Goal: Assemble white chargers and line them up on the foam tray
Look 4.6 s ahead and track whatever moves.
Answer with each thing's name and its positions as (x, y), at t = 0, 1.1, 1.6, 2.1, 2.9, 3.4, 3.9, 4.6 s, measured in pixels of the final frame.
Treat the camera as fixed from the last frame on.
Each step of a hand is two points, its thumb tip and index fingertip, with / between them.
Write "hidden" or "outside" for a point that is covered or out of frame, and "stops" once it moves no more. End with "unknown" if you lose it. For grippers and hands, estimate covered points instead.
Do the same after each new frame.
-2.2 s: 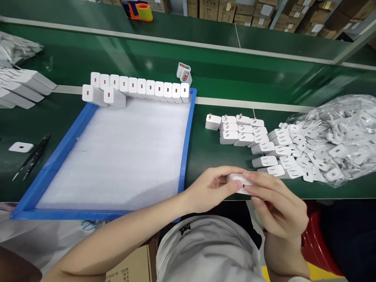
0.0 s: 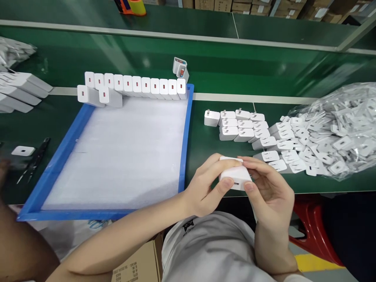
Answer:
white charger: (234, 175) (120, 107) (118, 104) (117, 97) stops
white charger: (212, 118) (212, 118) (212, 118) (212, 118) (222, 136) (235, 172) (231, 178) (233, 182)
left hand: (231, 181)/(244, 167) (113, 103)/(119, 107) (102, 98)/(106, 102) (104, 98)/(110, 101) (218, 134)/(218, 128) (232, 158)/(235, 162) (236, 183)/(241, 168) (237, 177)/(240, 175)

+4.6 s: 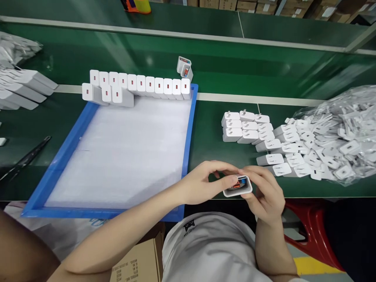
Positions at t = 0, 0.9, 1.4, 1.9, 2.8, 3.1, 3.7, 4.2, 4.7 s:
white charger: (237, 185) (245, 183) (238, 183) (235, 183) (242, 183) (235, 162) (236, 173) stops
white charger end cap: hidden hidden hidden hidden hidden (343, 171) (320, 161) (248, 167) (234, 173)
left hand: (242, 181)/(244, 178) (245, 203)/(254, 168) (243, 198)/(245, 170) (242, 198)/(242, 172) (248, 205)/(251, 173) (240, 172)/(240, 156) (235, 161)/(245, 169) (229, 157)/(243, 169) (228, 157)/(243, 169)
right hand: (242, 191)/(241, 172) (248, 191)/(247, 184) (247, 192)/(242, 183) (245, 190)/(240, 185) (310, 194)/(327, 187) (336, 167)/(337, 163) (319, 160)/(323, 155) (257, 186)/(261, 189) (249, 185)/(238, 183)

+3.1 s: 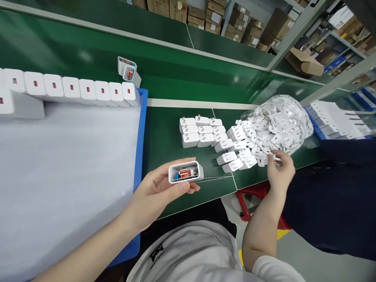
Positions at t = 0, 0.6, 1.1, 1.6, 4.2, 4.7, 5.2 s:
white charger: (186, 172) (190, 182) (191, 183) (188, 183) (181, 175) (183, 176) (186, 176)
white charger end cap: (275, 157) (263, 152) (199, 173) (189, 182) (181, 176) (183, 176) (187, 176)
left hand: (192, 181)/(194, 163) (186, 170)/(200, 174) (181, 167)/(200, 175) (178, 168)/(199, 175) (176, 166)/(180, 167) (177, 167)/(182, 168) (182, 169)/(190, 170)
right hand: (271, 155)/(271, 152) (261, 152)/(264, 147) (211, 189)/(209, 193) (207, 189)/(190, 193) unknown

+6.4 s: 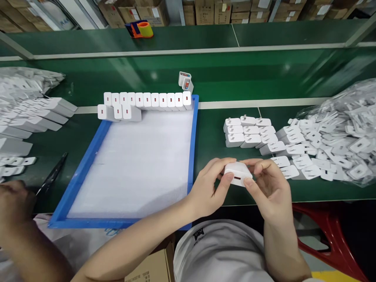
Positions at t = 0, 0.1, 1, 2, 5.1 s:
white charger: (238, 174) (237, 173) (236, 178) (236, 178) (139, 114)
white charger end cap: (237, 178) (236, 177) (235, 184) (235, 183) (135, 113)
right hand: (246, 178)/(254, 177) (245, 178)/(249, 169) (242, 188)/(246, 171) (240, 188)/(242, 169) (274, 184)/(268, 176)

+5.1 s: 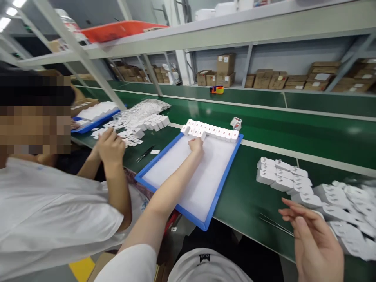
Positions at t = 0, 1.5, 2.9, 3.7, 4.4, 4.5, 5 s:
white charger: (266, 178) (267, 209) (267, 208) (272, 210) (270, 213) (270, 213) (270, 208)
right hand: (294, 216)/(291, 212) (268, 211)/(271, 194) (266, 209)/(271, 189) (271, 212)/(272, 196) (272, 214)/(271, 204) (272, 214)/(271, 203) (274, 210)/(284, 196)

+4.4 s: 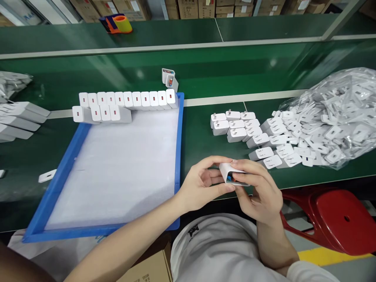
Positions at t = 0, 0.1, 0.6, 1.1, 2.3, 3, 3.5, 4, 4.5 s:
white charger: (234, 174) (234, 174) (233, 169) (225, 173) (223, 168) (223, 165) (221, 166) (221, 168) (226, 173)
white charger end cap: hidden hidden hidden hidden (320, 152) (224, 166) (222, 168) (222, 171) (227, 179)
left hand: (236, 190)/(231, 165) (235, 188)/(232, 165) (232, 179)/(231, 162) (233, 179)/(236, 164) (219, 158)/(228, 160) (213, 154)/(226, 158) (220, 161)/(228, 159) (218, 166)/(227, 160) (221, 178)/(232, 161)
right hand: (236, 183)/(233, 179) (236, 183)/(233, 178) (237, 177)/(243, 157) (228, 187)/(234, 165) (309, 148)/(312, 148) (232, 173)/(228, 157) (232, 173)/(223, 159) (229, 171)/(227, 157) (235, 177)/(231, 160)

